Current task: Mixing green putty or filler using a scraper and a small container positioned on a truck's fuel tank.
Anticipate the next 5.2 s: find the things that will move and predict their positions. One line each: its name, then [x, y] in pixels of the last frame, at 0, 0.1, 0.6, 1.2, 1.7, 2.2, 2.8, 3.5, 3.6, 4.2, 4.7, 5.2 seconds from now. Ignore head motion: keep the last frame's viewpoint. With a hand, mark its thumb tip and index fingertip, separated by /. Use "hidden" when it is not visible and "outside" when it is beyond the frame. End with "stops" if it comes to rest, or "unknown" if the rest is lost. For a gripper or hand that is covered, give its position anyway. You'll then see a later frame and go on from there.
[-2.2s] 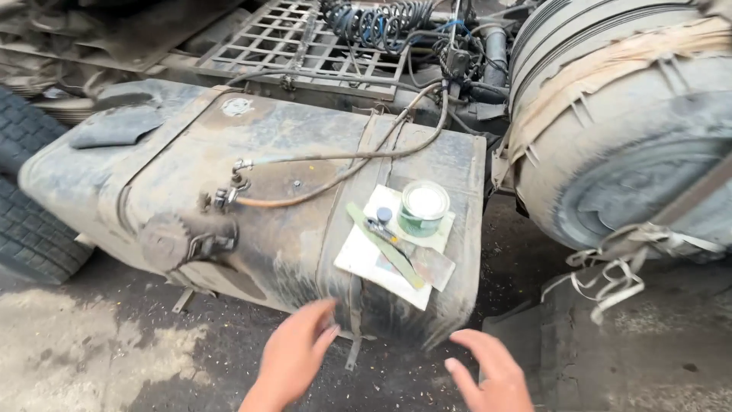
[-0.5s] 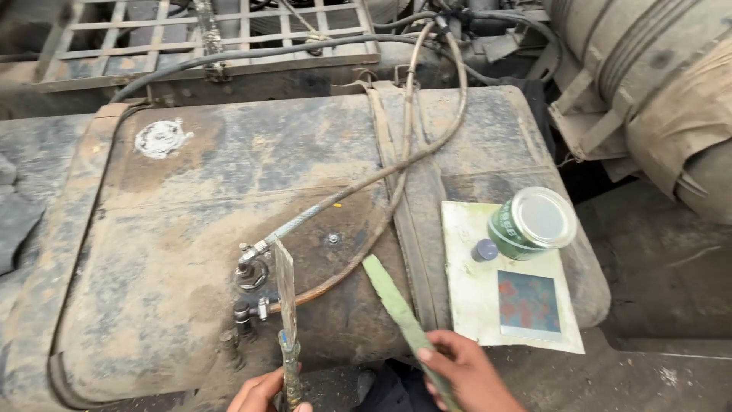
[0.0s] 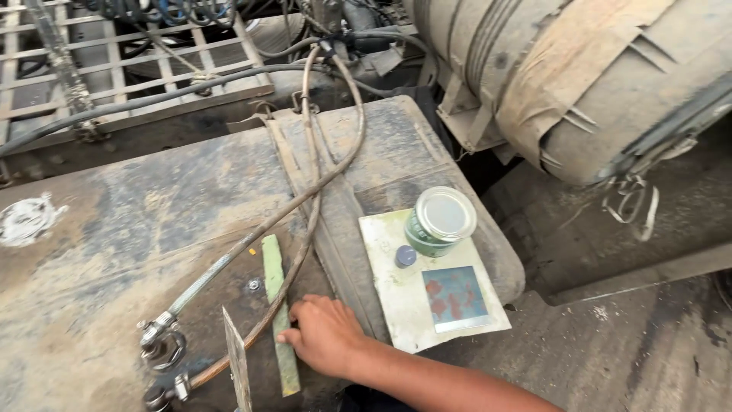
metal scraper with black and yellow handle: [296, 331] [308, 328] [353, 316] [380, 258] [377, 275] [387, 253] [276, 328] [386, 269] [403, 256] [427, 264] [370, 321] [351, 348]
flat green stirring stick: [279, 316] [288, 291] stops
green putty can with silver lid: [440, 222] [440, 222] [463, 210] [459, 205] [557, 253] [559, 272] [376, 233] [343, 222] stops
square shiny metal spreader: [454, 298] [454, 298] [454, 298] [454, 298] [454, 298] [454, 298] [454, 298] [454, 298] [454, 298] [454, 298] [470, 259] [468, 243]
green-stained white mixing board: [429, 278] [429, 278] [429, 278] [429, 278] [429, 278] [429, 278] [429, 278] [429, 278] [429, 278] [448, 236] [446, 216] [446, 216]
right hand: [283, 332]/[302, 319] [299, 330]/[311, 307] [443, 238]/[490, 181] [448, 231]/[478, 174] [544, 275]/[577, 222] [549, 295]/[579, 238] [382, 272]/[384, 191] [484, 284]/[501, 232] [508, 282]/[530, 240] [507, 283]/[510, 255] [487, 277]/[471, 216] [469, 234]/[471, 226]

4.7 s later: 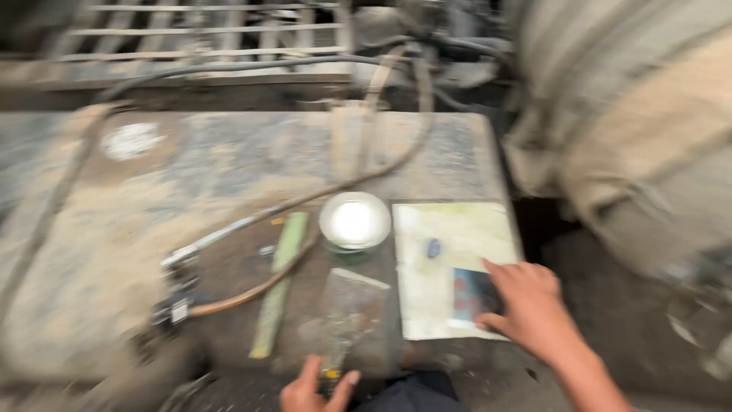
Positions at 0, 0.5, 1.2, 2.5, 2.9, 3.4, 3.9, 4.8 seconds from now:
metal scraper with black and yellow handle: [349, 320] [320, 337] [285, 326] [318, 253] [307, 261] [307, 257] [308, 266] [311, 258]
green putty can with silver lid: [355, 224] [355, 224] [355, 214] [375, 247] [376, 252] stops
square shiny metal spreader: [471, 299] [478, 284] [262, 178] stops
left hand: [357, 372]/[336, 354] [328, 397]/[310, 383] [302, 383]/[276, 366] [309, 317]/[296, 271] [288, 326]/[280, 274] [292, 316]/[283, 270] [289, 322]/[283, 273] [294, 319]/[290, 269]
right hand: [482, 323]/[485, 254] [485, 272]/[491, 265] [317, 214]/[312, 185] [360, 270]/[389, 204] [363, 274]/[391, 204] [365, 275]/[392, 208] [363, 274]/[391, 207] [371, 282]/[380, 209]

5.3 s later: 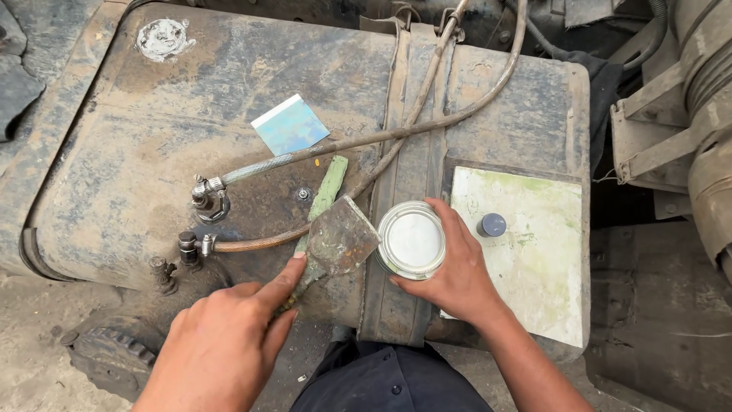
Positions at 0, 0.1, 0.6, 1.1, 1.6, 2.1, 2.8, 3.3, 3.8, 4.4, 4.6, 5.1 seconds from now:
metal scraper with black and yellow handle: [333, 247] [332, 248] [332, 254] [330, 246] [329, 248] [337, 245] [327, 246] [333, 227] [333, 225] [332, 235] stops
left hand: [288, 319]/[296, 261] [283, 318]/[292, 259] [305, 318]/[301, 264] [290, 311]/[298, 251] [297, 308]/[299, 252] [298, 317]/[305, 255] [293, 307]/[296, 251] [293, 292]/[303, 232] [297, 278]/[302, 223] [295, 291]/[302, 233] [293, 290]/[302, 232] [295, 295]/[299, 241]
right hand: [395, 282]/[430, 200] [396, 283]/[428, 199] [398, 281]/[428, 198] [402, 287]/[419, 200] [405, 284]/[418, 197] [411, 289]/[416, 198] [409, 287]/[415, 195] [402, 283]/[419, 184] [397, 274]/[428, 191] [400, 282]/[422, 194] stops

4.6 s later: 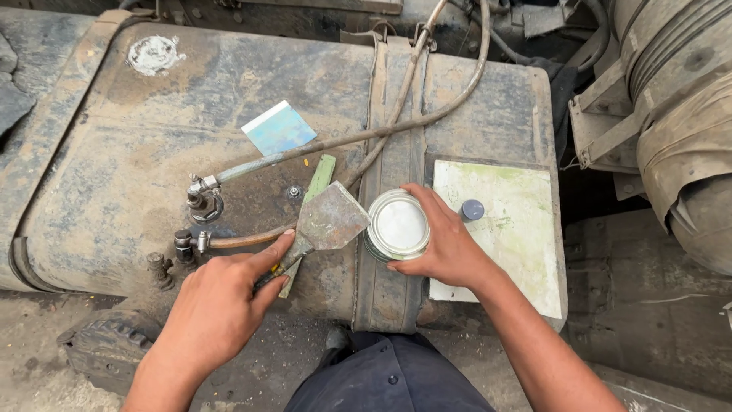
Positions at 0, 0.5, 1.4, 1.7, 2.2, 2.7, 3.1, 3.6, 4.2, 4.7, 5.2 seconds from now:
metal scraper with black and yellow handle: [323, 228] [321, 232] [325, 228] [328, 232] [329, 239] [331, 241] [324, 226] [326, 230] [324, 242] [329, 223] [327, 227]
left hand: [288, 281]/[294, 226] [289, 287]/[291, 236] [291, 284]/[293, 235] [300, 289]/[297, 241] [303, 304]/[299, 252] [311, 301]/[303, 253] [289, 287]/[296, 230] [299, 291]/[297, 237] [294, 294]/[293, 247] [296, 284]/[299, 228] [297, 284]/[299, 231]

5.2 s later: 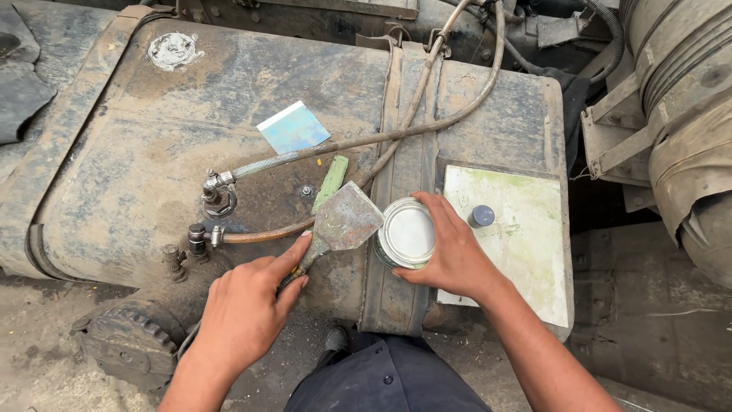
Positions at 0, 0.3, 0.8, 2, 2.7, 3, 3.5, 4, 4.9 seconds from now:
metal scraper with black and yellow handle: [336, 227] [338, 230] [337, 226] [304, 240] [316, 234] [327, 256] [328, 245] [335, 236] [350, 294]
green putty can with silver lid: [406, 235] [408, 238] [403, 238] [388, 241] [406, 242] [401, 250] [399, 252] [402, 249] [405, 249]
left hand: [305, 282]/[309, 229] [304, 286]/[308, 234] [300, 277]/[307, 224] [269, 291]/[273, 244] [268, 289]/[278, 241] [297, 314]/[298, 264] [292, 299]/[297, 248] [291, 286]/[305, 232] [312, 361]/[315, 298]
right hand: [399, 274]/[417, 194] [402, 279]/[413, 196] [392, 278]/[416, 193] [384, 281]/[415, 197] [395, 285]/[418, 201] [395, 293]/[407, 208] [399, 294]/[404, 207] [393, 290]/[408, 204] [394, 292]/[413, 200]

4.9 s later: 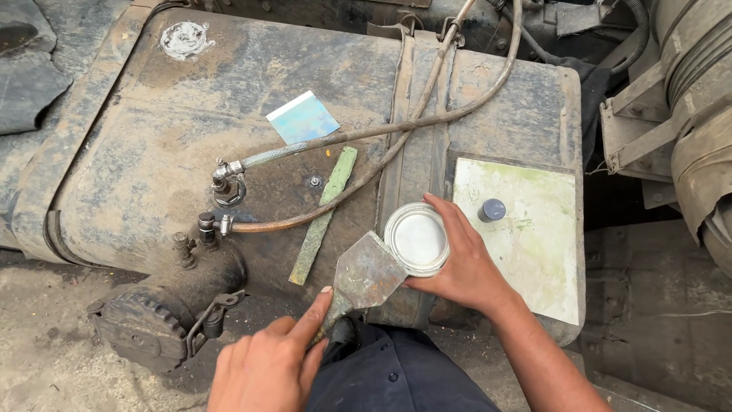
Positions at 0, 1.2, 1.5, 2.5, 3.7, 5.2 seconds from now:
metal scraper with black and yellow handle: [359, 282] [359, 288] [351, 288] [355, 288] [372, 289] [362, 280]
left hand: [320, 344]/[325, 284] [351, 358]/[328, 306] [343, 358]/[319, 304] [338, 354]/[325, 301] [360, 331]/[360, 320] [354, 328]/[336, 288]
right hand: [403, 283]/[427, 192] [401, 272]/[446, 200] [398, 271]/[438, 199] [410, 279]/[436, 203] [405, 269]/[441, 202] [407, 278]/[434, 206]

